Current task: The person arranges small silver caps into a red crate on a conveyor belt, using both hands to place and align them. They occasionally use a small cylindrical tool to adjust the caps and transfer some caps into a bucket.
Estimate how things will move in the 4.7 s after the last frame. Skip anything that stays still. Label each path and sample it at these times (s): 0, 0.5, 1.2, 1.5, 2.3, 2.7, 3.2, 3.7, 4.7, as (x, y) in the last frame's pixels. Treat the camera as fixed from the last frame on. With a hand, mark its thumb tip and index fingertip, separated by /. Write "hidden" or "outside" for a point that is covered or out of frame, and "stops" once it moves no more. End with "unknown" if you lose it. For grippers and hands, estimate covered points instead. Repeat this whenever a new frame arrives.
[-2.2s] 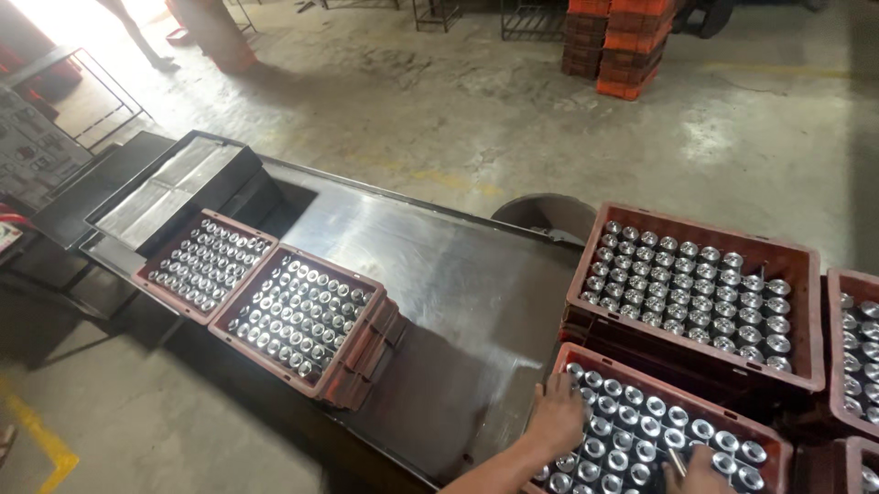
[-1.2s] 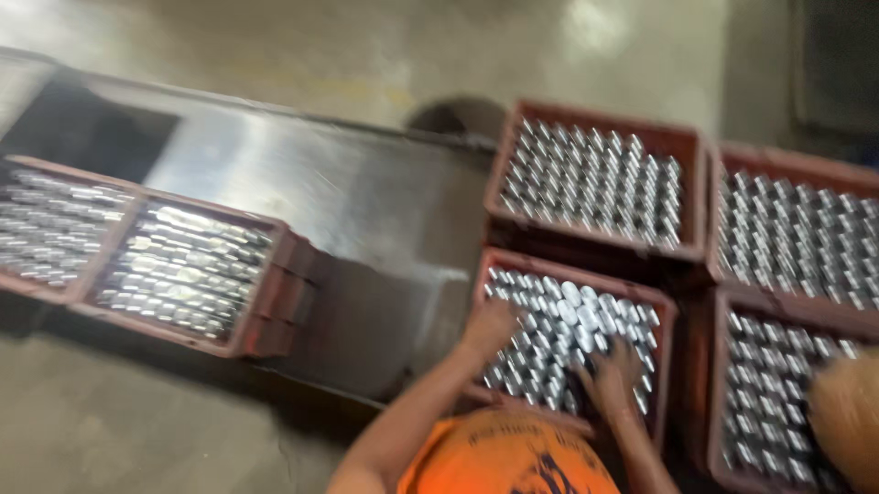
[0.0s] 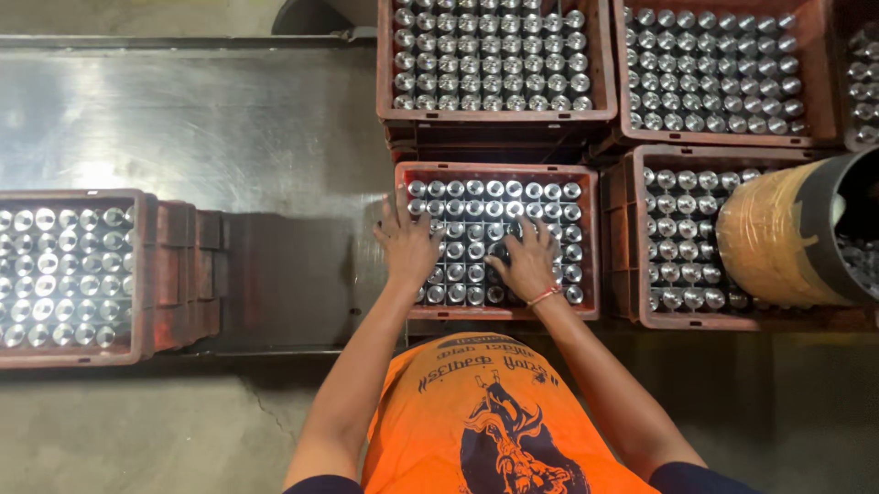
silver metal cylinders: hidden hidden hidden hidden (529, 229) (490, 237) hidden hidden hidden
left hand: (447, 233)/(432, 216) (456, 232)/(452, 221) (457, 238)/(452, 214) (460, 235)/(461, 222) (430, 238)/(436, 231) (461, 255)/(450, 237) (477, 264)/(465, 247) (471, 247)/(465, 239) (476, 267)/(486, 252)
right hand: (490, 261)/(508, 248) (495, 252)/(505, 249) (497, 260)/(498, 250) (491, 237)/(506, 234) (521, 215)/(525, 215) (488, 235)/(500, 219) (485, 235)/(480, 222) (495, 213)/(493, 210) (509, 212)/(518, 202)

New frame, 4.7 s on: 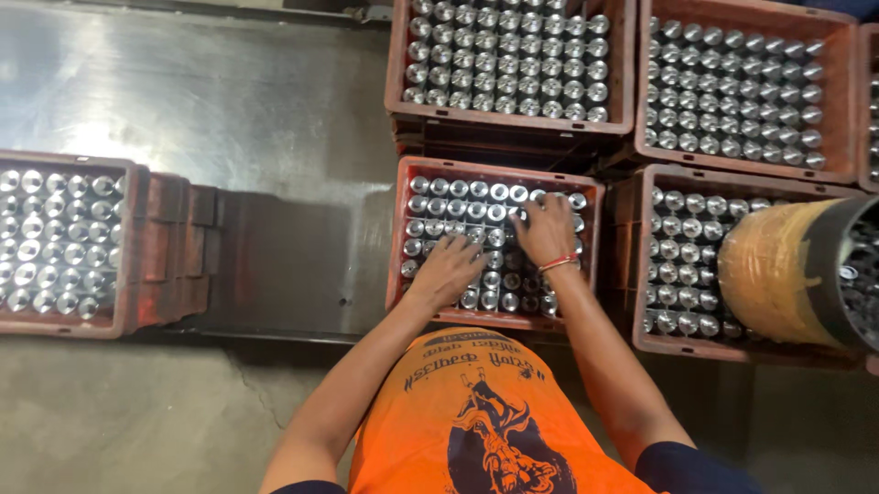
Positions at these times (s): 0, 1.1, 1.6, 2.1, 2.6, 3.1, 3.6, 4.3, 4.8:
silver metal cylinders: hidden hidden (537, 218) (559, 221) (536, 226) hidden hidden hidden hidden
silver metal cylinders: hidden hidden hidden hidden hidden (538, 204) (555, 216) (557, 208) hidden
left hand: (471, 271)/(483, 256) (405, 208)/(401, 202) (408, 225)/(414, 209) (418, 219)/(408, 196) (403, 195)/(397, 186) (416, 206)/(409, 188) (423, 211)/(421, 199) (401, 179)/(415, 180) (431, 216)/(437, 195)
right hand: (510, 218)/(521, 208) (510, 225)/(513, 214) (527, 223)/(544, 214) (565, 209)/(555, 208) (531, 225)/(539, 213) (530, 200)/(542, 194) (562, 193)/(553, 188) (553, 202)/(567, 195) (552, 198)/(565, 195)

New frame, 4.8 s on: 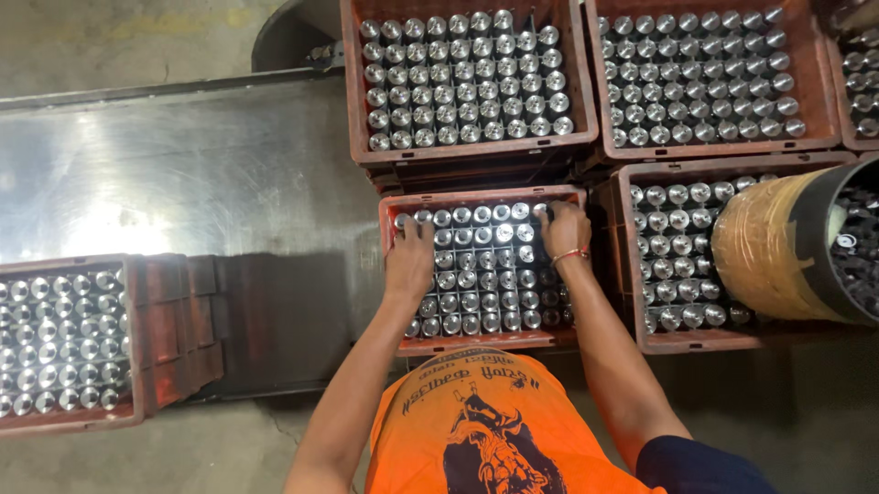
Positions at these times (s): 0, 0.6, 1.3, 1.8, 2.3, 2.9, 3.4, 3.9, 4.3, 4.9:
silver metal cylinders: hidden hidden (383, 232) (406, 219) hidden hidden hidden hidden hidden hidden
silver metal cylinders: hidden hidden hidden (505, 213) (529, 215) (504, 217) hidden hidden hidden hidden
silver metal cylinders: hidden hidden hidden hidden hidden hidden (483, 215) (509, 206) (483, 216) hidden
left hand: (421, 248)/(423, 227) (409, 233)/(393, 217) (385, 228)/(381, 220) (405, 226)/(404, 209) (423, 226)/(409, 215) (407, 216)/(401, 213) (420, 225)/(410, 202) (448, 223)/(432, 215) (441, 220)/(432, 219) (440, 215)/(418, 197)
right hand: (538, 208)/(551, 202) (539, 208)/(548, 206) (498, 215)/(511, 204) (500, 213)/(515, 209) (523, 198)/(528, 192) (494, 223)/(500, 207) (479, 215)/(495, 212) (522, 193)/(521, 189) (479, 220)/(496, 198) (458, 213)/(475, 208)

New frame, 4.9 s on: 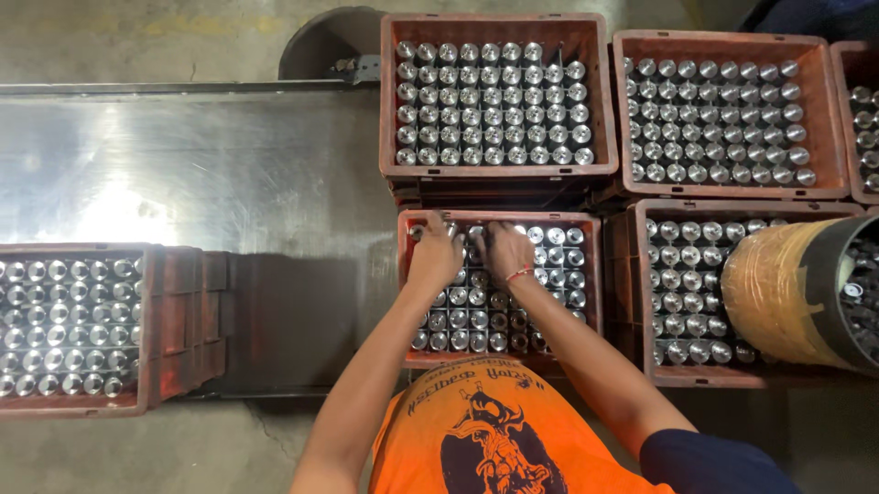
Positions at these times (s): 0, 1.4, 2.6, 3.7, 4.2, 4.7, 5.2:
left hand: (456, 233)/(436, 213) (449, 235)/(439, 226) (461, 263)/(476, 241) (414, 296)/(410, 288) (407, 293)/(400, 292) (420, 299)/(414, 281) (419, 306)/(420, 296)
right hand: (473, 232)/(489, 228) (478, 240)/(488, 223) (529, 238)/(528, 230) (492, 255)/(511, 248) (532, 242)/(527, 235) (492, 262)/(495, 251) (559, 251)/(565, 249)

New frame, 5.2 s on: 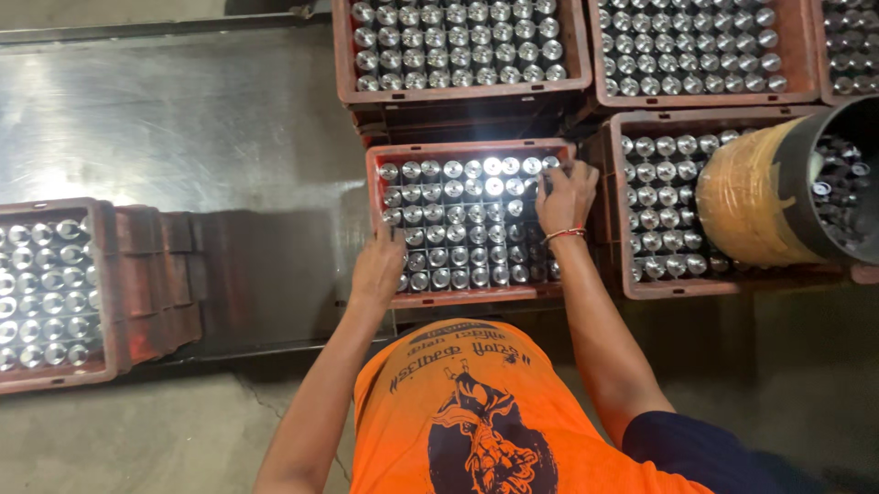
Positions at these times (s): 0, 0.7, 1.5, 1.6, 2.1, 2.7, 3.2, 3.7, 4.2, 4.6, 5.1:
silver metal cylinders: hidden hidden hidden hidden hidden hidden hidden (459, 255) (457, 263) (474, 243) hidden
silver metal cylinders: hidden hidden hidden hidden hidden hidden hidden hidden (496, 256) (531, 250) (495, 256)
left hand: (396, 247)/(396, 237) (445, 262)/(434, 256) (439, 266)/(429, 256) (439, 266)/(437, 257) (459, 263)/(453, 251) (453, 257)/(438, 244) (466, 264)/(459, 251) (471, 255)/(463, 246) (446, 231)/(457, 238) (479, 273)/(479, 244) (478, 269)/(483, 257)
right hand: (535, 179)/(541, 176) (530, 185)/(539, 178) (528, 195)/(536, 176) (526, 192)/(532, 174) (510, 237)/(522, 225) (525, 229)/(528, 216) (496, 254)/(505, 245) (512, 248)/(518, 245) (491, 260)/(503, 254) (531, 239)/(528, 233) (502, 265)/(497, 241)

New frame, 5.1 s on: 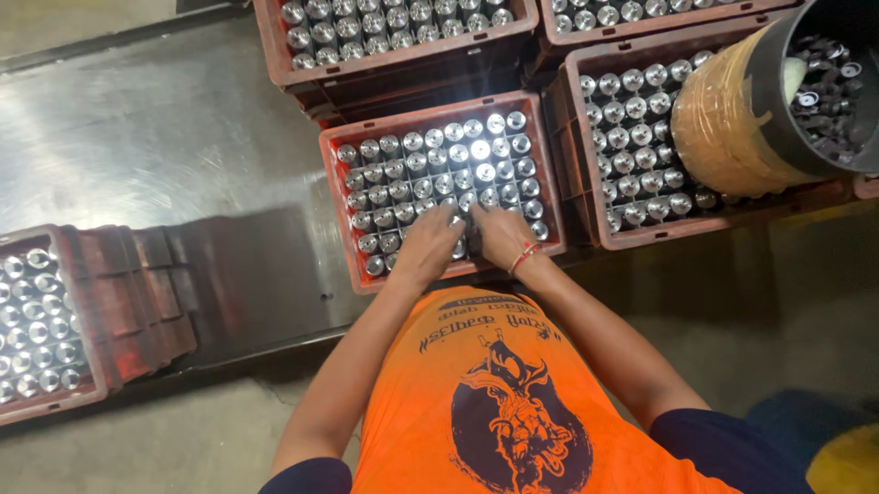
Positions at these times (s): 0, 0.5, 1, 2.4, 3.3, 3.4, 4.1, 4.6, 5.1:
silver metal cylinders: hidden (480, 240) (515, 220) hidden hidden hidden hidden hidden hidden
silver metal cylinders: hidden hidden hidden (504, 222) (501, 240) (500, 240) hidden hidden hidden
silver metal cylinder: hidden hidden hidden hidden hidden hidden (414, 236) (414, 257) (408, 259)
left hand: (458, 239)/(460, 226) (453, 248)/(458, 238) (463, 238)/(450, 220) (417, 225)/(416, 226) (423, 263)/(404, 249) (423, 262)/(406, 253) (426, 229)/(403, 224) (419, 261)/(411, 241) (415, 257)/(404, 246)
right hand: (482, 232)/(474, 208) (476, 248)/(486, 239) (532, 204)/(512, 204) (523, 202)/(516, 200) (498, 248)/(507, 229) (499, 247)/(506, 232) (493, 223)/(507, 204) (494, 245)/(503, 236) (516, 217)/(524, 195)

